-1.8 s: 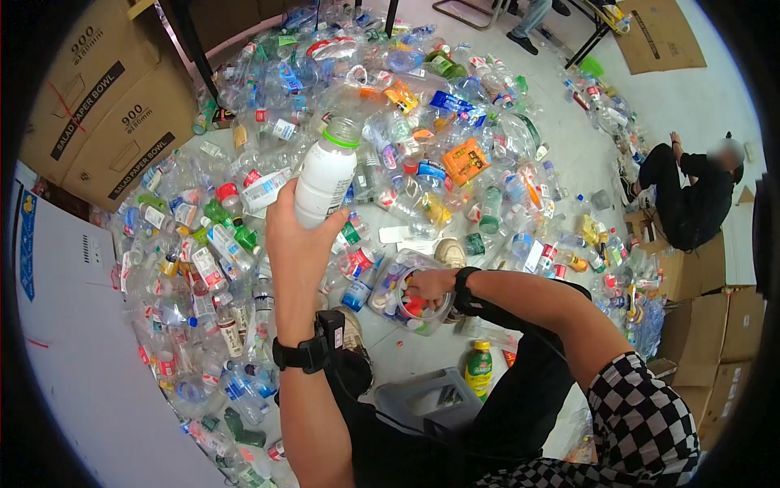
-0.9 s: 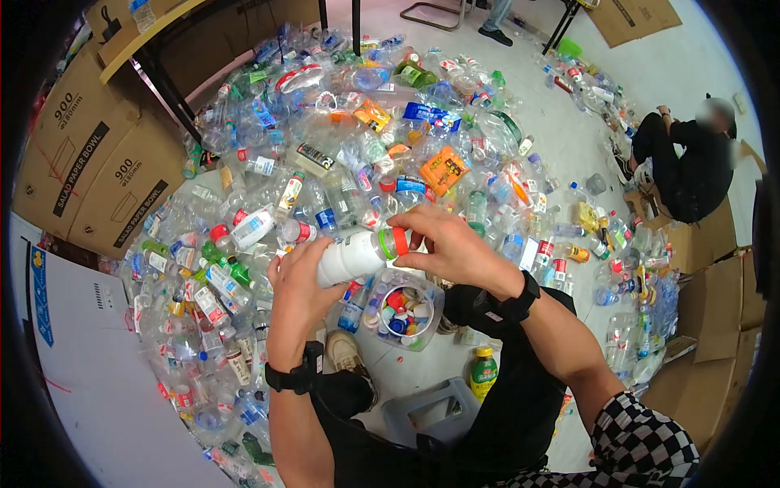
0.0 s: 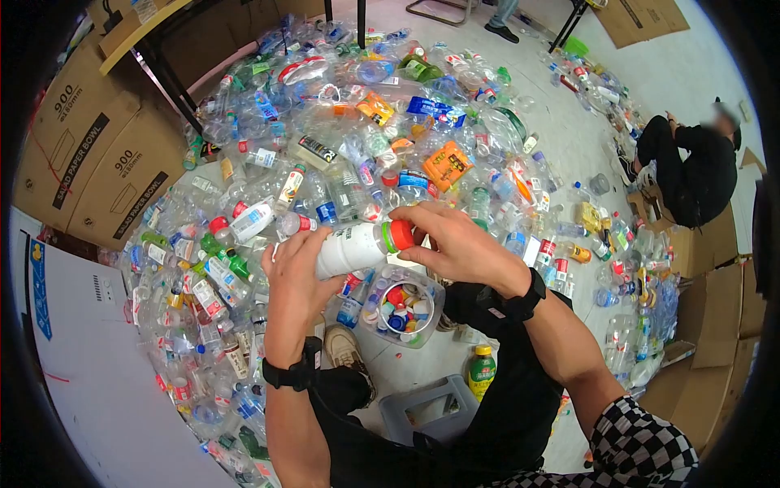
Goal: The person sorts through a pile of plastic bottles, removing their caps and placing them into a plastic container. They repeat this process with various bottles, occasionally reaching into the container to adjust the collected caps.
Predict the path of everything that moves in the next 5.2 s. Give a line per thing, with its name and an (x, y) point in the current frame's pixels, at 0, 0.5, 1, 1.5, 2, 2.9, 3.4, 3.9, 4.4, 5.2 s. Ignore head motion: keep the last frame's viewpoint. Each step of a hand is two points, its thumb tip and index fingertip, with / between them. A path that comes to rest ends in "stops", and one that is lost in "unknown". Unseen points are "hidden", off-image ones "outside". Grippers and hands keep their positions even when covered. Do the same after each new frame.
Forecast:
white bottle with green neck ring: (352, 248) (350, 241) (354, 239) (351, 237) (356, 234) (357, 235) (352, 234) (357, 235) (357, 235) (319, 224)
red bottle cap: (402, 234) (399, 225) (405, 221) (402, 218) (408, 216) (413, 217) (407, 210) (407, 216) (406, 213) (407, 296)
left hand: (339, 280)/(326, 230) (334, 269)/(323, 223) (335, 267)/(325, 222) (330, 265)/(321, 220) (332, 264)/(324, 217) (336, 263)/(327, 218) (337, 265)/(324, 218) (338, 265)/(328, 218) (338, 265)/(327, 220) (313, 254)/(287, 215)
right hand: (402, 255)/(398, 221) (401, 243)/(407, 223) (403, 240)/(405, 215) (399, 233)/(402, 211) (406, 227)/(406, 221) (414, 207)/(408, 212) (407, 226)/(402, 199) (406, 227)/(405, 210) (406, 227)/(404, 206) (410, 303)/(403, 289)

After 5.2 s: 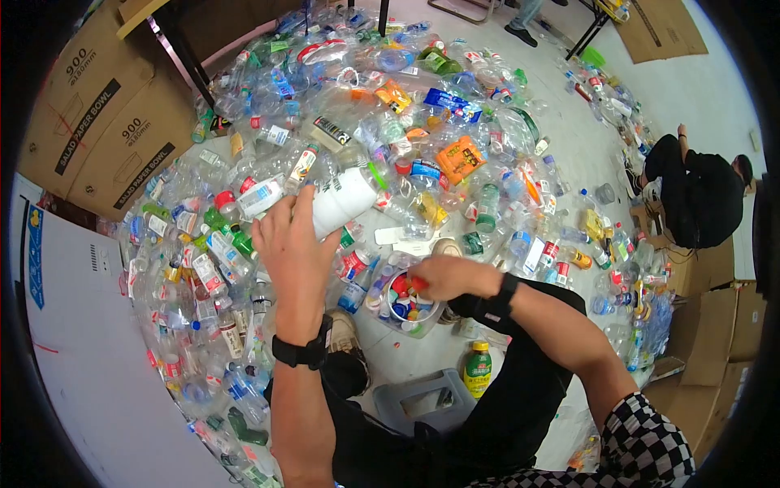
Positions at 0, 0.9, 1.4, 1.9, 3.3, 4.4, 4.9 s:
white bottle with green neck ring: (341, 200) (321, 184) (335, 198) (372, 213) (379, 224) (360, 221) (206, 208)
white bottle cap: hidden hidden (409, 257) (428, 190) (429, 209) (410, 199) (179, 165)
left hand: (331, 232)/(310, 188) (313, 220)/(283, 183) (328, 233)/(300, 189) (363, 241)/(350, 194) (364, 251)/(356, 204) (338, 253)/(332, 203) (256, 234)/(214, 220)
right hand: (422, 290)/(415, 275) (419, 318)/(420, 316) (411, 270)/(408, 250) (431, 209)/(427, 181) (428, 228)/(425, 198) (408, 212)/(406, 196) (426, 195)/(418, 200)

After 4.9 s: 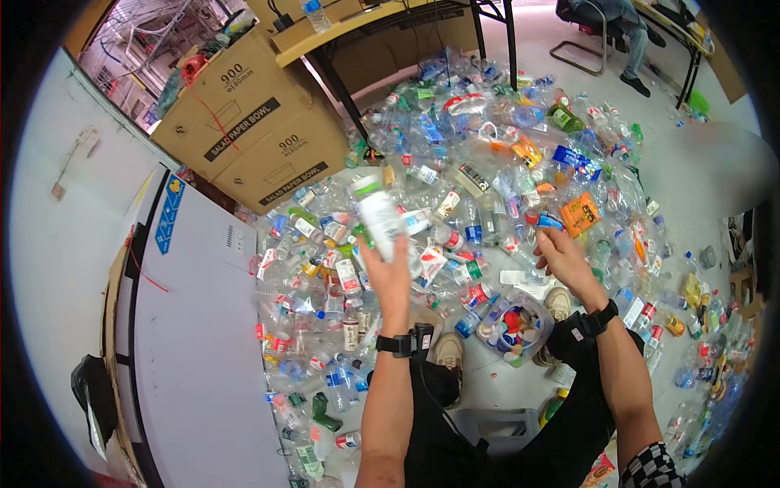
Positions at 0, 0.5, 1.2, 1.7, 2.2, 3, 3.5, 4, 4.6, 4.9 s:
white bottle with green neck ring: (379, 218) (380, 246) stops
clear bottle with dark blue label: hidden hidden hidden hidden hidden hidden hidden (588, 466) (673, 373) (588, 289)
left hand: (417, 243)/(383, 228) (427, 253)/(413, 251) (493, 268)/(487, 258) (484, 263)/(475, 253) (476, 258)/(473, 253) (457, 280)/(448, 271) (492, 296)/(480, 278) (494, 292)/(481, 275) (594, 310)/(592, 274) (573, 294)/(574, 256)
right hand: (540, 235)/(535, 240) (535, 252)/(536, 245) (687, 300)/(690, 282) (626, 448)/(630, 449) outside (550, 481)/(552, 477) (546, 487)/(547, 479) (579, 484)/(585, 465) (667, 405)/(676, 377) (611, 335)/(596, 300)

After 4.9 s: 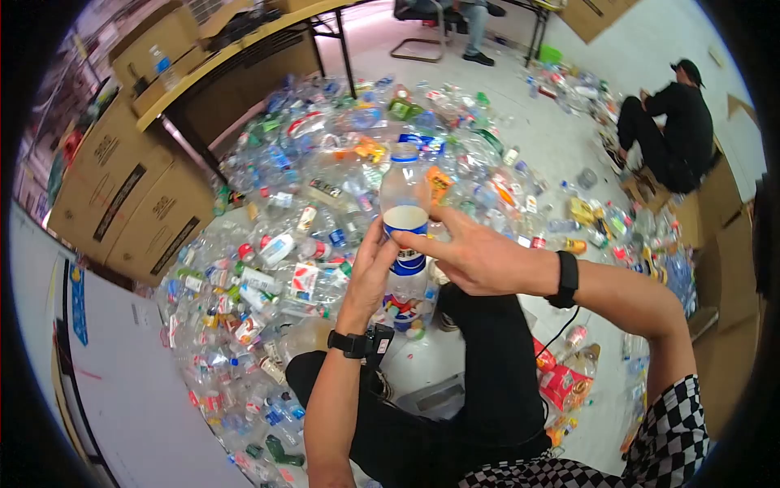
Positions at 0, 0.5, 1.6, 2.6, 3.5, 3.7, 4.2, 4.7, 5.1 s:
clear bottle with dark blue label: (406, 229) (283, 246) (275, 235) (328, 246) (340, 242) stops
left hand: (394, 239)/(393, 211) (293, 243)/(287, 238) (281, 230)/(276, 229) (330, 265)/(313, 239) (341, 260)/(328, 233) (336, 260)/(326, 231) stops
right hand: (449, 259)/(404, 231) (389, 278)/(388, 276) (416, 322)/(402, 318) (374, 228)/(369, 216) (370, 221)/(366, 209) (365, 219)/(368, 210) (362, 216)/(381, 229) (363, 223)/(372, 218) (365, 225)/(368, 214)

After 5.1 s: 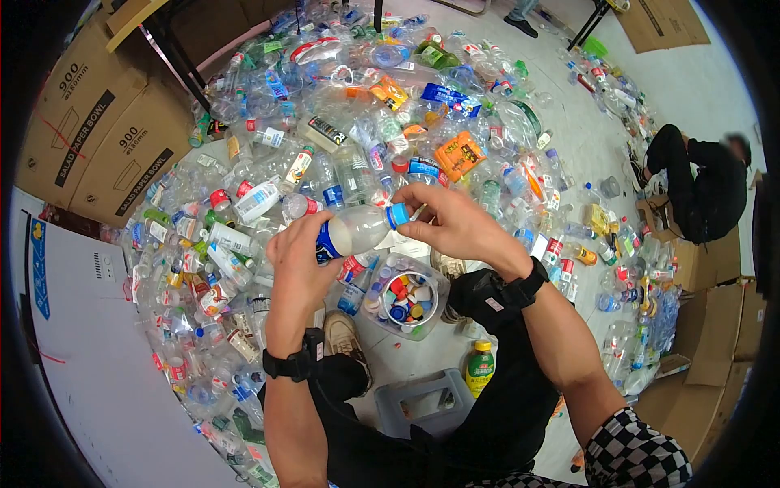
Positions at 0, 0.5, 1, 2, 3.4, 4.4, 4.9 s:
clear bottle with dark blue label: (345, 233) (347, 234) (345, 230) (332, 224) (167, 259) (230, 234) (230, 234)
light blue bottle cap: (399, 215) (399, 216) (394, 208) (384, 210) (104, 270) hidden hidden
left hand: (336, 260)/(328, 216) (338, 259)/(330, 217) (337, 255)/(325, 214) (313, 254)/(307, 209) (181, 247)/(138, 258) (214, 229)/(234, 230) (229, 219)/(241, 220)
right hand: (401, 227)/(404, 205) (399, 221)/(415, 214) (396, 219)/(398, 202) (381, 218)/(380, 208) (396, 194)/(398, 211) (398, 308)/(402, 304) (412, 321)/(407, 316)

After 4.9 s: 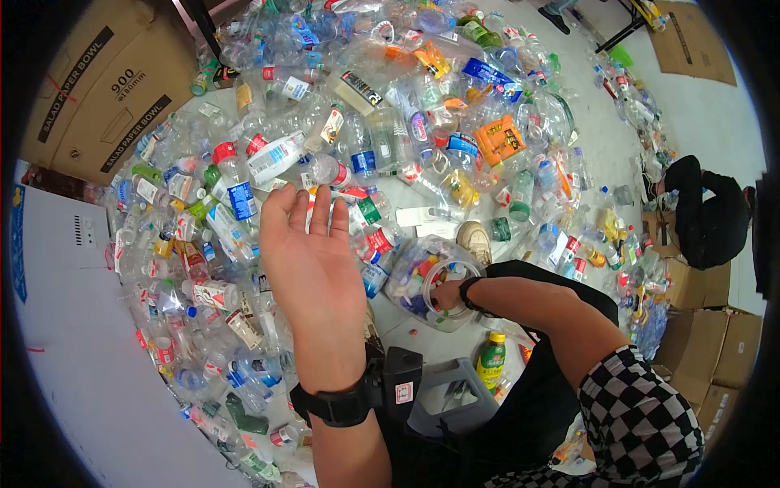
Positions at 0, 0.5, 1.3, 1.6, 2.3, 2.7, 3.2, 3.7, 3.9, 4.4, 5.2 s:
left hand: (281, 184)/(290, 187) (296, 183)/(302, 185) (330, 184)/(330, 181) (413, 203)/(383, 179) (436, 225)/(409, 197) (433, 237)/(411, 211) (418, 246)/(398, 221) (418, 235)/(396, 212) (442, 227)/(418, 204) (478, 217)/(446, 191) (478, 214)/(442, 191)
right hand: (440, 310)/(432, 303) (436, 325)/(435, 319) (441, 304)/(450, 301) (465, 292)/(467, 275) (579, 388)/(573, 392) (507, 429)/(501, 432) (528, 388)/(525, 384) (522, 356)/(520, 354) (548, 342)/(545, 345) (554, 242)/(556, 252) (541, 225)/(535, 236)

